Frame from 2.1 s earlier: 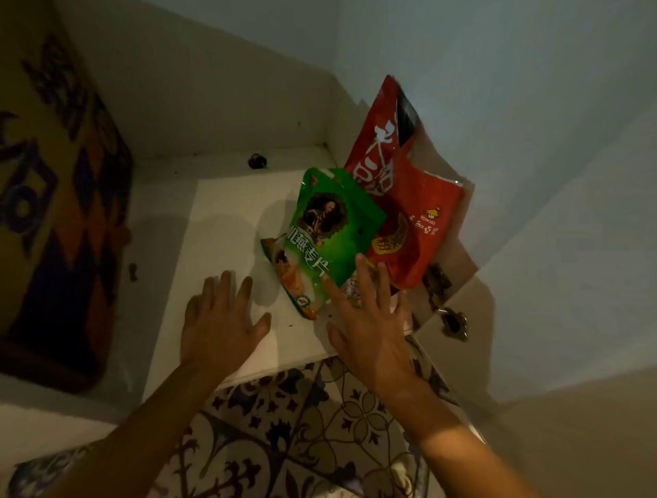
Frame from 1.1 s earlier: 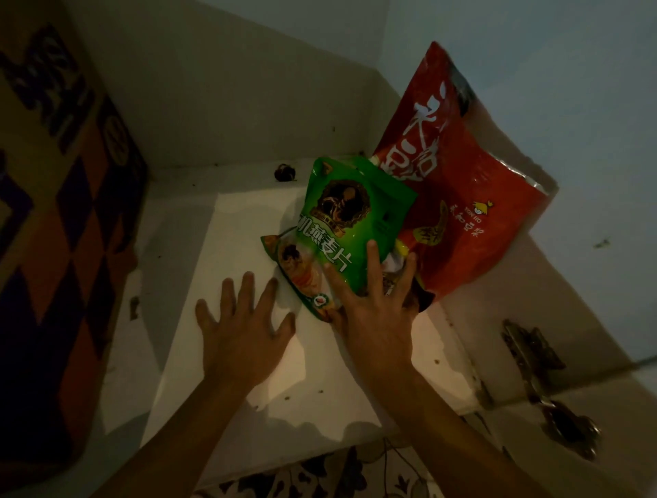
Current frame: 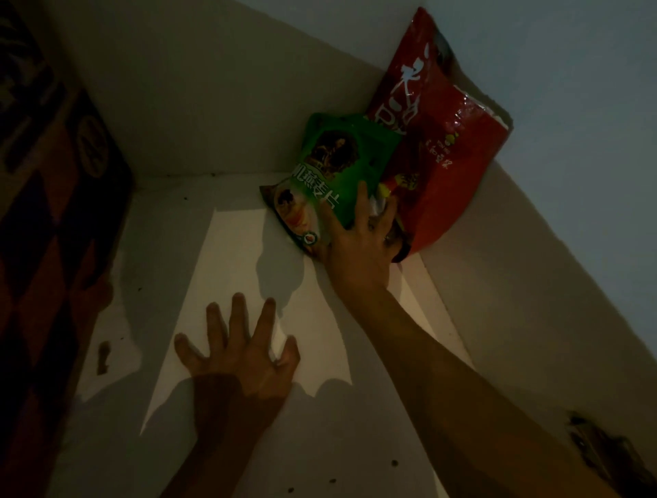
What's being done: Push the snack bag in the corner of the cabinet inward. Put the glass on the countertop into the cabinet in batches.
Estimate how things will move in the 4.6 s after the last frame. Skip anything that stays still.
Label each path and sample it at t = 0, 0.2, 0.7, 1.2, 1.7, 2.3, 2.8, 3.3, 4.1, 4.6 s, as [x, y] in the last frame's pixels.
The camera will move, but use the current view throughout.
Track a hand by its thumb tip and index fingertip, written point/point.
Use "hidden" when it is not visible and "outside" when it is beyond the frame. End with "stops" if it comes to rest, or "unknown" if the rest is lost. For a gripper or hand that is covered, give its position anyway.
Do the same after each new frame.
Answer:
green snack bag: [328, 183] [331, 179] [315, 173] [330, 164] [330, 163] [330, 163] [330, 163] hidden hidden hidden
small white and yellow snack packet: [382, 216] [388, 215] [375, 228] [386, 227] [371, 229] [371, 229] [371, 229] hidden hidden hidden
left hand: [292, 337]/[267, 293] [291, 334]/[266, 290] [293, 336]/[269, 292] [292, 336]/[266, 294] [293, 339]/[266, 297] [283, 400]/[267, 319] unknown
right hand: [315, 246]/[328, 201] [347, 227]/[356, 217] [326, 213]/[329, 216] [341, 204]/[353, 194] [339, 290]/[346, 276] [400, 417]/[411, 327] unknown

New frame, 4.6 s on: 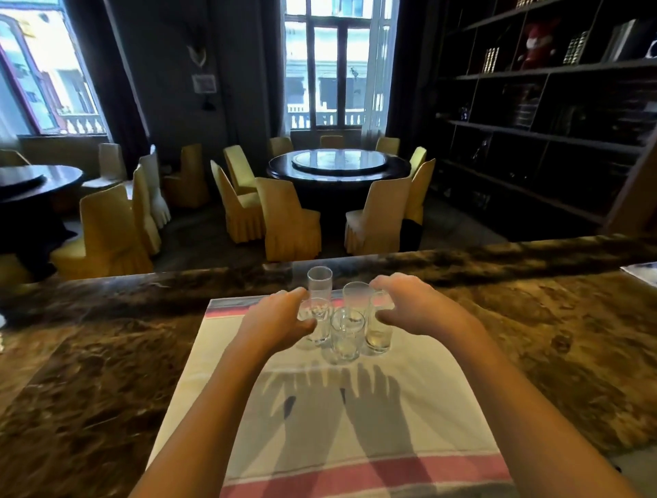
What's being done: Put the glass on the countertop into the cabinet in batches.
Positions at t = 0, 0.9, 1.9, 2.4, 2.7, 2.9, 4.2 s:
tall narrow glass: [320, 290] [323, 285] [243, 278] [237, 291] stops
tall narrow glass: [379, 323] [380, 323] [292, 266] [276, 290] [276, 291] [276, 290] [278, 285]
left hand: [320, 318]/[310, 291] [330, 288]/[331, 266] [253, 273]/[251, 257] [247, 287]/[247, 269] [248, 287]/[247, 269] [247, 288]/[246, 267] [368, 337]/[370, 304]
right hand: [373, 311]/[368, 278] [373, 318]/[366, 297] [288, 264]/[286, 250] [270, 287]/[267, 275] [268, 288]/[265, 275] [267, 288]/[265, 268] [387, 309]/[382, 279]

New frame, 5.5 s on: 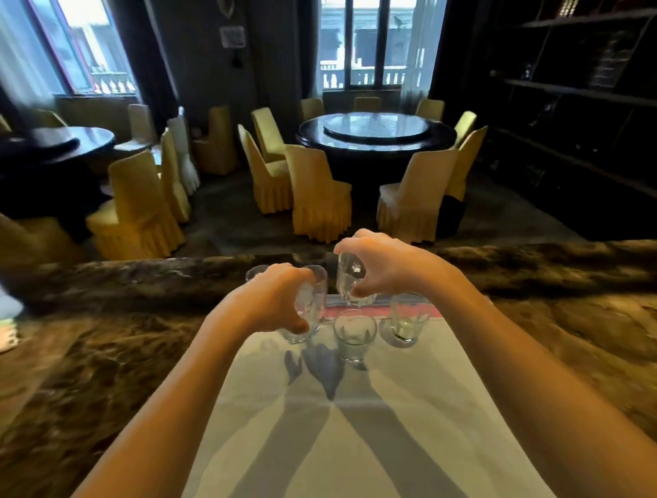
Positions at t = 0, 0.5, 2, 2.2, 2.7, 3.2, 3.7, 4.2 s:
wide glass mug: [300, 313] [247, 360] [255, 359] [255, 358] stops
wide glass mug: [356, 278] [303, 352] [309, 360] [310, 359] stops
short glass tumbler: [355, 337] [355, 337] [355, 337] [355, 337] [355, 337] [355, 337] [365, 338] [382, 361]
short glass tumbler: [409, 319] [409, 319] [409, 319] [409, 319] [409, 319] [409, 319] [406, 319] [429, 339]
left hand: [313, 324]/[318, 279] [263, 361]/[274, 322] [266, 365]/[281, 326] [265, 366]/[282, 326] [287, 343]/[294, 300] [378, 331]/[382, 290] [375, 350]/[384, 313] [394, 370]/[396, 328]
right hand: [351, 293]/[334, 253] [297, 356]/[276, 318] [298, 367]/[290, 329] [298, 367]/[290, 329] [329, 332]/[326, 283] [404, 313]/[398, 268] [401, 333]/[388, 297] [422, 350]/[403, 313]

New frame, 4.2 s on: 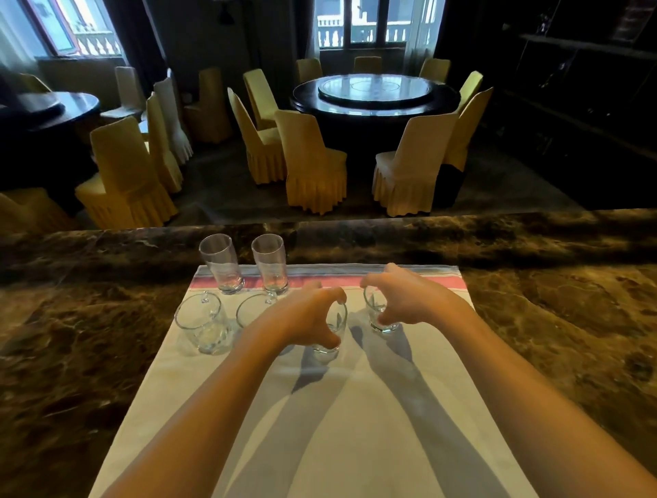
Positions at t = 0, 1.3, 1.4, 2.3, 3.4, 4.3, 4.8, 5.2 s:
short glass tumbler: [327, 331] [186, 398] [186, 399] [182, 408] outside outside outside [295, 473]
short glass tumbler: [383, 309] [238, 402] [238, 404] [240, 410] outside outside outside [322, 473]
left hand: [340, 339]/[347, 297] [204, 411]/[217, 355] [203, 413]/[216, 356] [199, 421]/[213, 368] outside outside outside/[302, 495] [299, 483]/[300, 455]
right hand: [373, 320]/[358, 283] [226, 422]/[223, 360] [224, 422]/[223, 359] [225, 423]/[225, 366] outside outside outside/[316, 493] [317, 482]/[315, 454]

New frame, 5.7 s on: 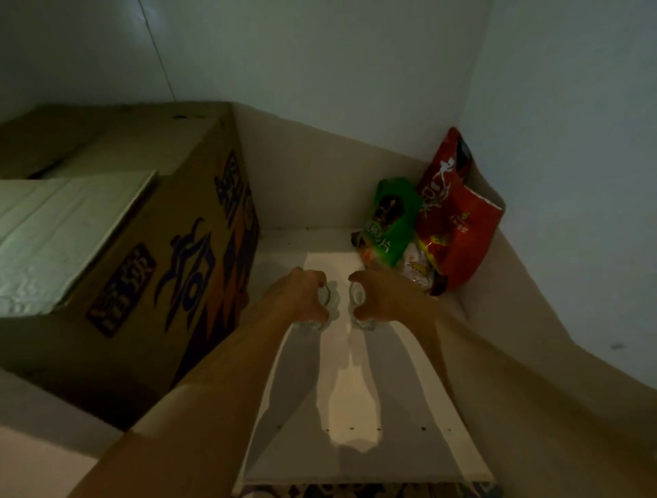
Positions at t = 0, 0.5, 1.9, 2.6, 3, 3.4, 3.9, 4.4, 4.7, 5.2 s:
short glass tumbler: [316, 304] [327, 311] [326, 288] [321, 292] stops
short glass tumbler: [362, 304] [357, 300] [355, 290] [361, 289] stops
left hand: [325, 320]/[323, 282] [335, 328]/[332, 291] [336, 305]/[330, 262] [328, 332]/[331, 278] [429, 264]/[392, 152] unknown
right hand: [354, 314]/[349, 273] [351, 312]/[345, 271] [348, 307]/[348, 264] [375, 328]/[371, 288] [650, 319]/[498, 206] unknown

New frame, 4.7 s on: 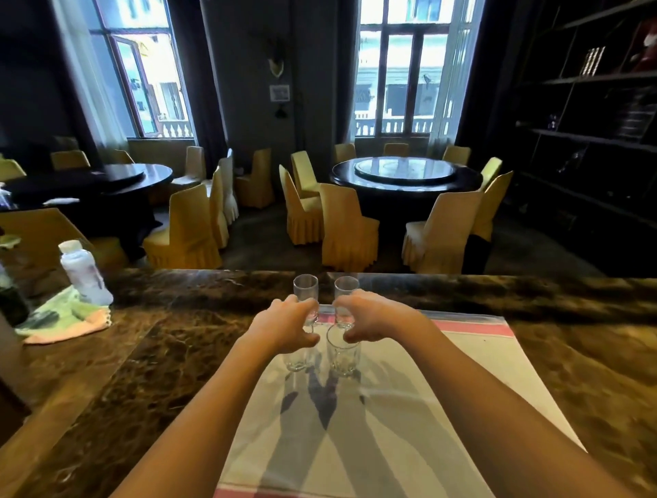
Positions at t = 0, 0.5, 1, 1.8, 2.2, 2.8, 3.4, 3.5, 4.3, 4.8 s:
wide glass mug: [299, 353] [297, 347] [297, 349] [316, 445] outside outside outside outside outside outside
wide glass mug: [344, 351] [342, 350] [343, 355] [388, 441] outside outside outside outside outside outside
left hand: [322, 333]/[318, 302] [312, 350]/[317, 314] [312, 353]/[318, 328] [334, 450]/[343, 405] outside outside outside outside outside outside
right hand: [343, 337]/[333, 305] [332, 355]/[320, 326] [332, 359]/[325, 333] [374, 445]/[362, 400] outside outside outside outside outside outside

